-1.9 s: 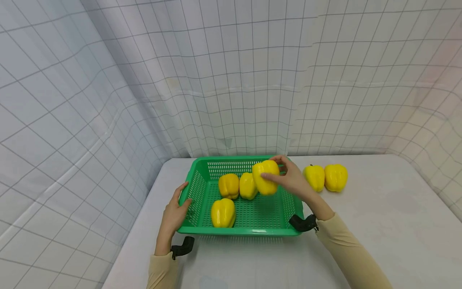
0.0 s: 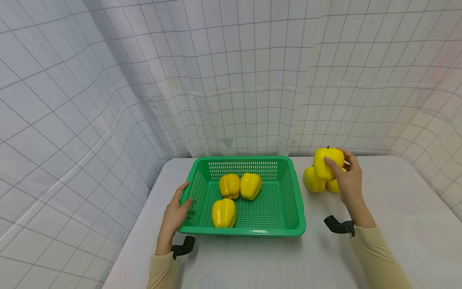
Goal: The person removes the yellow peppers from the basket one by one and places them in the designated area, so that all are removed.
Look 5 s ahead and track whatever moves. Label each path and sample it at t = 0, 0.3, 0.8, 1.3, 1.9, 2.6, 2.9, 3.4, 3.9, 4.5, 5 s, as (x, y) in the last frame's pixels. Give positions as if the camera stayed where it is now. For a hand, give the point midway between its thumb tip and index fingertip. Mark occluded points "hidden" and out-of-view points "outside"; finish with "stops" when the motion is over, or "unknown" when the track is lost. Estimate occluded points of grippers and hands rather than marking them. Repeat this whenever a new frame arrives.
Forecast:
yellow bell pepper: (328, 164) (337, 164) (353, 165) (363, 167) (364, 175) (360, 179) stops
right hand: (323, 153) (332, 154) (351, 156) (362, 159) (362, 166) (362, 171) (361, 172) (361, 172) (360, 173) (363, 171) (358, 162)

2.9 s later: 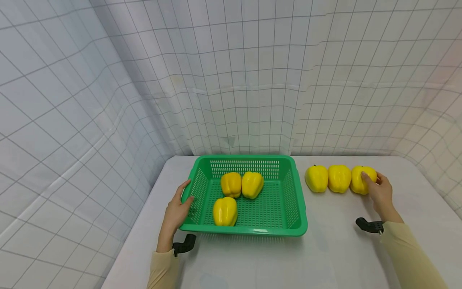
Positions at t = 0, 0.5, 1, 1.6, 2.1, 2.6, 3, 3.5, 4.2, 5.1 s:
right hand: (364, 172) (364, 173) (363, 173) (366, 172) (361, 162) (327, 153) (296, 155) (266, 163) (246, 173) (243, 176)

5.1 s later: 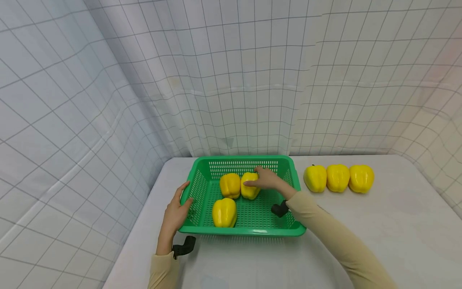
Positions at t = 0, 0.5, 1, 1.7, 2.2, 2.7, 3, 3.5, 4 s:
yellow bell pepper: (250, 185) (250, 186) (250, 187) (254, 192) (256, 193) (256, 193) (255, 190) (259, 185) (268, 178)
right hand: (242, 176) (240, 178) (239, 180) (242, 186) (243, 188) (244, 187) (246, 182) (251, 177) (259, 169)

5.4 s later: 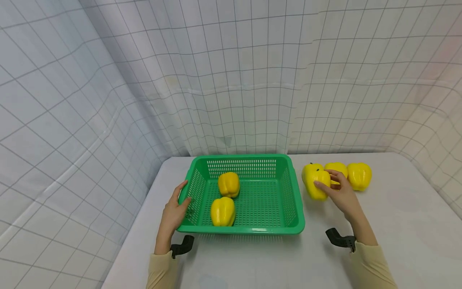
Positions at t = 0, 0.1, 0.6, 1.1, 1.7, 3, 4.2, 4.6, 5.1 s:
yellow bell pepper: (318, 185) (319, 188) (319, 199) stops
right hand: (314, 176) (315, 179) (315, 190) (315, 194) (316, 193) (297, 175) (226, 191) (216, 196) (212, 200)

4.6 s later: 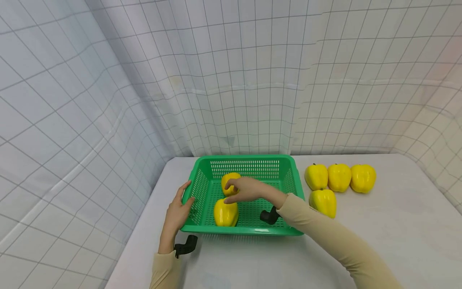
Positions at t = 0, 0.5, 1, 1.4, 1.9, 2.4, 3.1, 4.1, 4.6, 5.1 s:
yellow bell pepper: (226, 213) (226, 213) (226, 212) (226, 212) (227, 212) (229, 211) (229, 207) (238, 197) (245, 192) (262, 185)
right hand: (218, 196) (215, 200) (213, 203) (213, 205) (216, 208) (217, 205) (218, 199) (229, 189) (239, 183) (256, 175)

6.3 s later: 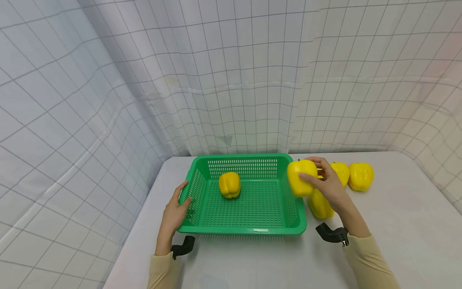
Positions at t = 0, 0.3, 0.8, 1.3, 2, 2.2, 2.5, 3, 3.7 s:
yellow bell pepper: (302, 178) (315, 178) (336, 181) (350, 188) (348, 198) (348, 199) stops
right hand: (296, 167) (309, 167) (334, 170) (347, 178) (345, 188) (344, 190) stops

